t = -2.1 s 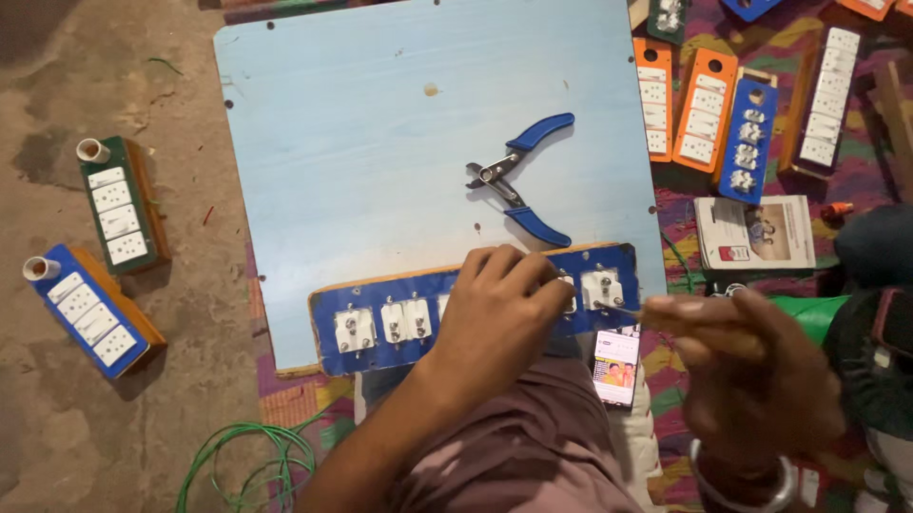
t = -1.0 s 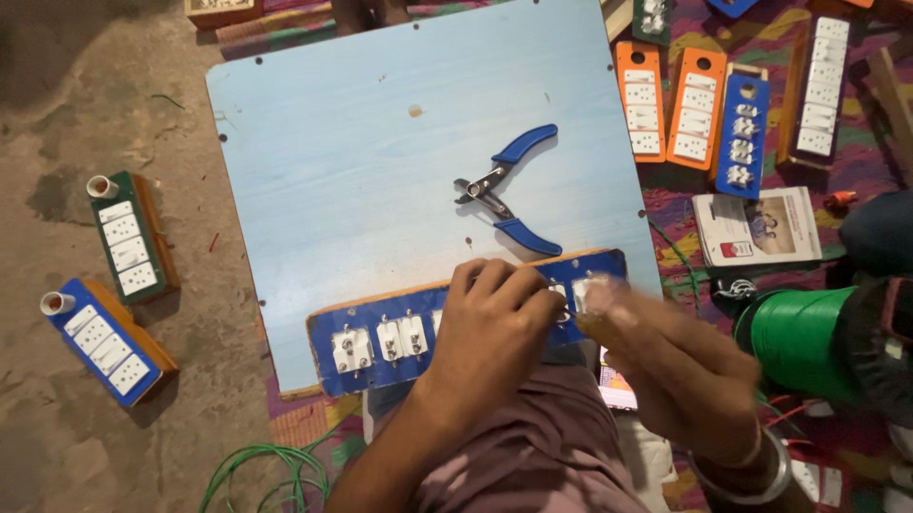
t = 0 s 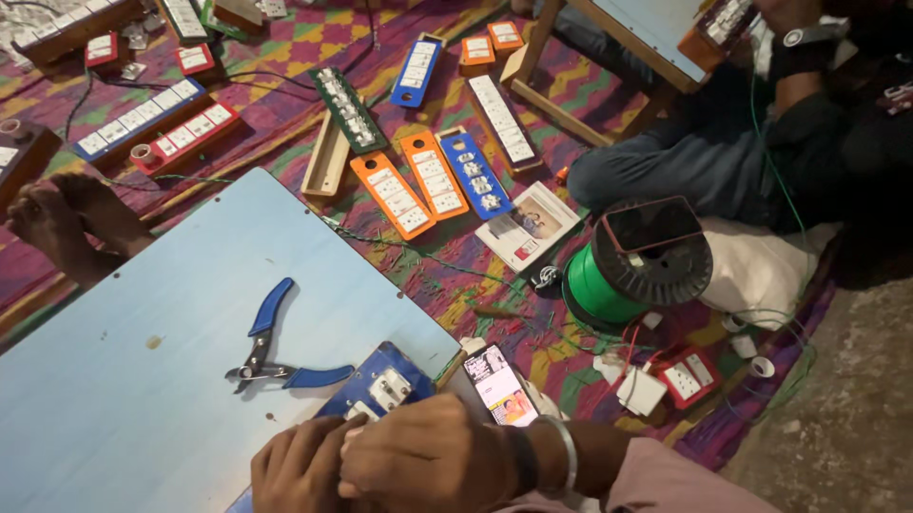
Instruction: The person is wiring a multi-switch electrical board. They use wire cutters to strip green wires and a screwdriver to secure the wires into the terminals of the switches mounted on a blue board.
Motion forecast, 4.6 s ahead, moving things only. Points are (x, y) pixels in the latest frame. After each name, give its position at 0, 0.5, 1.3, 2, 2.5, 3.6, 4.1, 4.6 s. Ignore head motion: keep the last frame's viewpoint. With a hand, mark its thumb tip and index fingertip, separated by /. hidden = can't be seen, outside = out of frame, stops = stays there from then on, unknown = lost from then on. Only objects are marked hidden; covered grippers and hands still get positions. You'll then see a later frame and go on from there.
yellow-handled screwdriver: hidden hidden (298, 427) outside stops
blue-handled wire cutters: (277, 356) (277, 356) (277, 356) (295, 355) (293, 430) outside (420, 494) (459, 474)
short green wire piece: hidden hidden hidden (348, 459) (307, 500) (301, 502) (325, 445) (325, 445)
left hand: (364, 453)/(351, 416) (369, 444)/(353, 419) (352, 488)/(299, 450) outside outside outside unknown
right hand: (352, 490)/(356, 465) (344, 468)/(345, 442) (341, 380)/(345, 361) (340, 364)/(262, 337) unknown

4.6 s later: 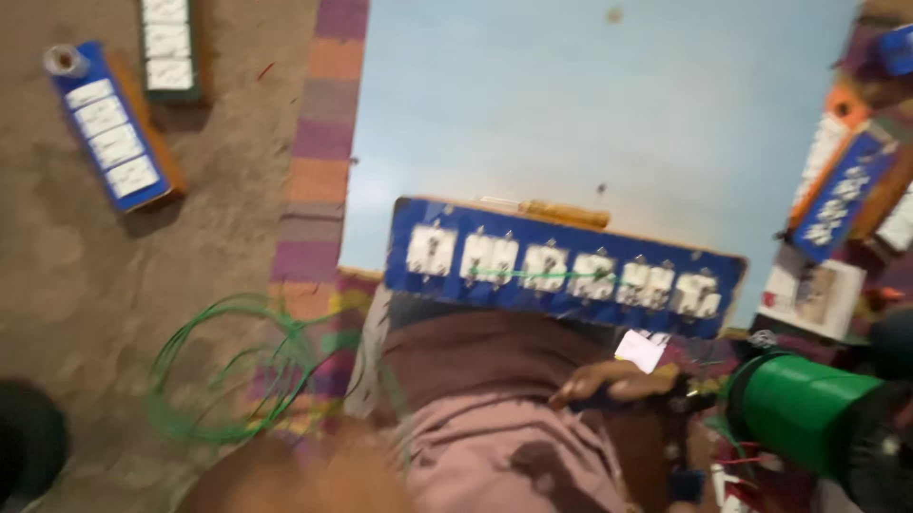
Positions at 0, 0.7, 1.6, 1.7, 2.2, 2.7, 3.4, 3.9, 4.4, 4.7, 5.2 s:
blue-handled wire cutters: (663, 398) (720, 406) (790, 373) (787, 374) (780, 369) (766, 362) (757, 357) (761, 354) (795, 371) (875, 243) (740, 120)
short green wire piece: (549, 275) (619, 320) (812, 312) (812, 312) (805, 314) (797, 316) (777, 314) (772, 314) (757, 309) (819, 271) (812, 285)
loose coil of green wire: (233, 368) (308, 416) stops
left hand: (542, 474)/(572, 400) (602, 325)/(602, 307) (786, 314)/(802, 294) (781, 316)/(797, 298) (784, 322)/(785, 305) (780, 359)/(746, 325) (763, 344)/(697, 318) (766, 335)/(677, 317) (778, 351)/(680, 317) (771, 299)/(741, 304) (741, 313)/(755, 310)
right hand: (568, 407)/(552, 358) (667, 477)/(683, 362) (731, 389)/(808, 312) (729, 386)/(804, 311) (731, 380)/(802, 316) (741, 416)/(731, 336) (737, 416)/(724, 332) (741, 416)/(735, 320) (766, 432)/(760, 324) (816, 292)/(869, 184) outside/(833, 239)

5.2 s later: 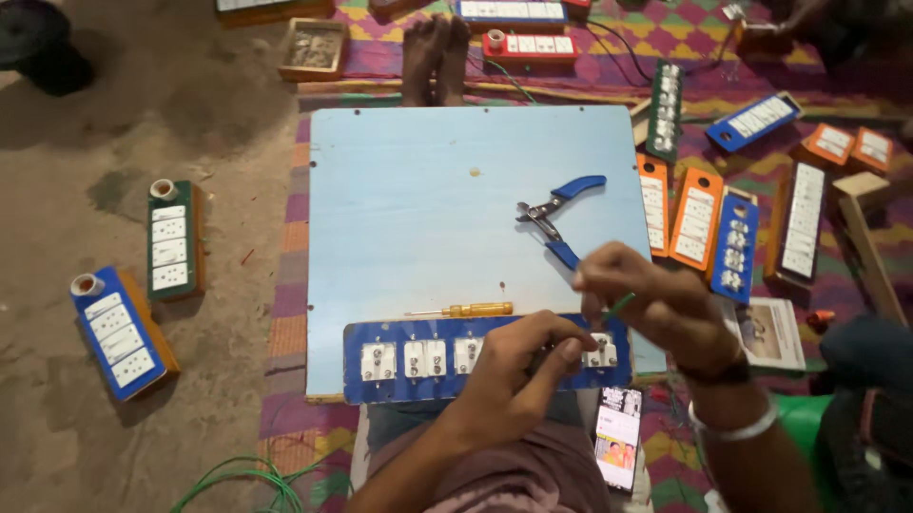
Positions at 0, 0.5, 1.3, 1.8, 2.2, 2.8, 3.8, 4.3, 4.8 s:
short green wire piece: (606, 313) (619, 331) (614, 334) (617, 333) (612, 344) (602, 349) (468, 412) (464, 374) (468, 369)
left hand: (575, 346)/(587, 342) (583, 349)/(590, 334) (589, 351)/(591, 337) (589, 348)/(586, 339) (587, 360)/(597, 340) (589, 358)/(592, 351) (460, 421)/(456, 409) (429, 379)/(424, 360) (432, 375)/(432, 356)
right hand: (648, 302)/(587, 280) (642, 333)/(647, 329) (667, 357)/(626, 292) (643, 336)/(632, 325) (675, 307)/(671, 334) (659, 322)/(629, 322) (487, 423)/(481, 401) (479, 392)/(485, 376) (478, 390)/(486, 369)

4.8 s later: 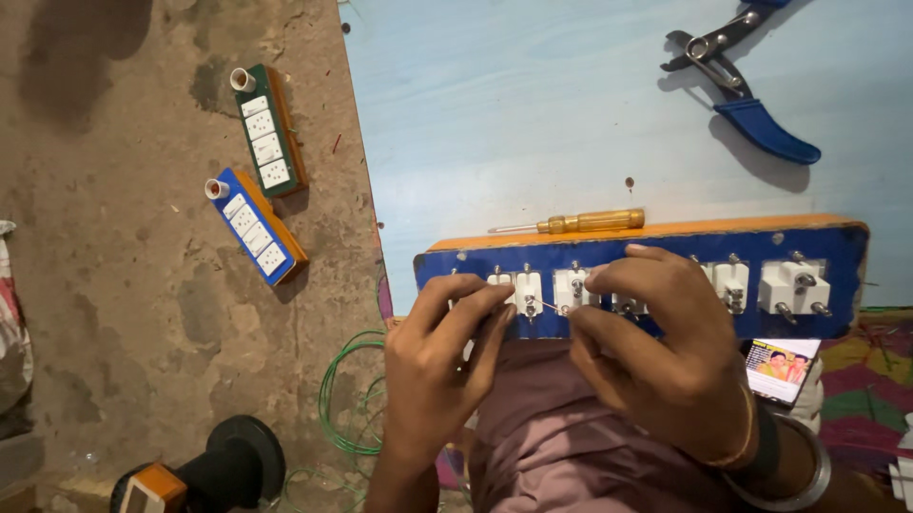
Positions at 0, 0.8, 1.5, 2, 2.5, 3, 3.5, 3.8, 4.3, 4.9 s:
left hand: (507, 310)/(505, 289) (512, 314)/(511, 293) (521, 307)/(516, 295) (524, 311)/(521, 292) (549, 311)/(548, 290) (552, 307)/(539, 299) (552, 305)/(540, 290) (555, 308)/(544, 289) (552, 302)/(541, 285) (543, 311)/(529, 283)
right hand: (570, 332)/(581, 311) (570, 335)/(581, 314) (573, 325)/(584, 304) (574, 325)/(585, 302) (577, 328)/(585, 304) (573, 327)/(586, 300) (577, 323)/(577, 294) (573, 323)/(577, 290) (577, 316)/(574, 290) (567, 307)/(574, 290)

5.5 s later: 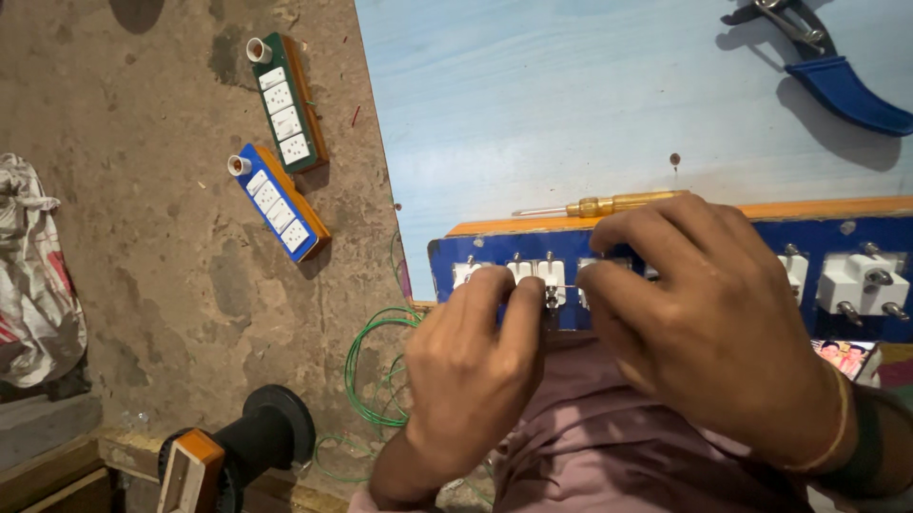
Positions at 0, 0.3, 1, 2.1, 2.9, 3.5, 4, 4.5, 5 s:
short green wire piece: (568, 286) (570, 289) (562, 291) (565, 296) (544, 293) stops
left hand: (529, 295)/(526, 283) (533, 300)/(526, 283) (524, 291)/(519, 279) (518, 296)/(515, 280) (511, 292)/(511, 271) (521, 298)/(511, 271) (528, 290)/(512, 272) stops
right hand: (586, 294)/(600, 282) (586, 300)/(597, 284) (583, 298)/(590, 282) (586, 324)/(581, 289) (560, 305)/(567, 289) (556, 306)/(564, 287) (555, 306)/(563, 283) (554, 300)/(560, 277) (555, 303)/(562, 285)

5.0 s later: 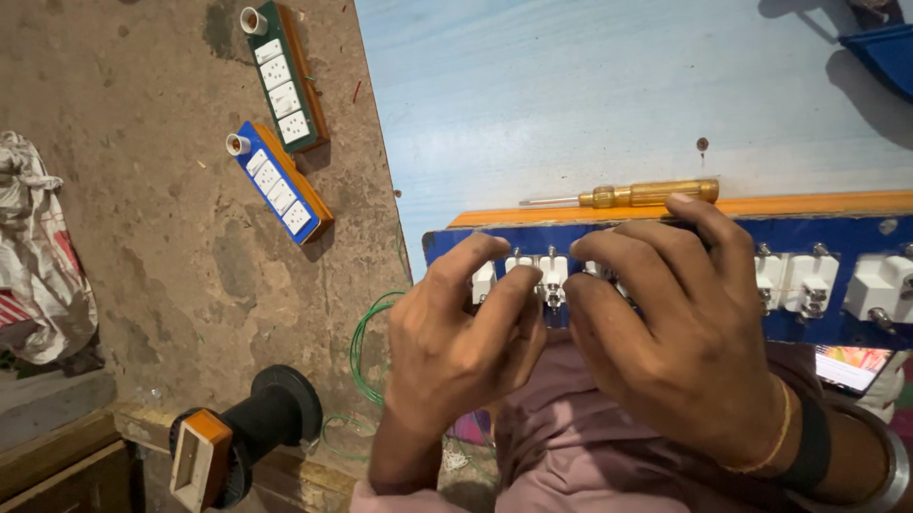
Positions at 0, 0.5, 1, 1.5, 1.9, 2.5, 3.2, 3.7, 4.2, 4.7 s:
left hand: (531, 296)/(530, 269) (535, 300)/(528, 273) (534, 298)/(527, 269) (525, 309)/(506, 289) (530, 280)/(503, 280) (531, 286)/(497, 293) (538, 278)/(517, 268) (542, 282)/(525, 266) (541, 294)/(536, 272) (540, 294)/(535, 276)
right hand: (569, 298)/(577, 280) (567, 297)/(580, 286) (575, 299)/(585, 289) (575, 298)/(584, 286) (579, 291)/(588, 280) (583, 287)/(593, 278) (589, 293)/(596, 270) (580, 290)/(588, 269) (578, 296)/(587, 278) (569, 289)/(575, 277)

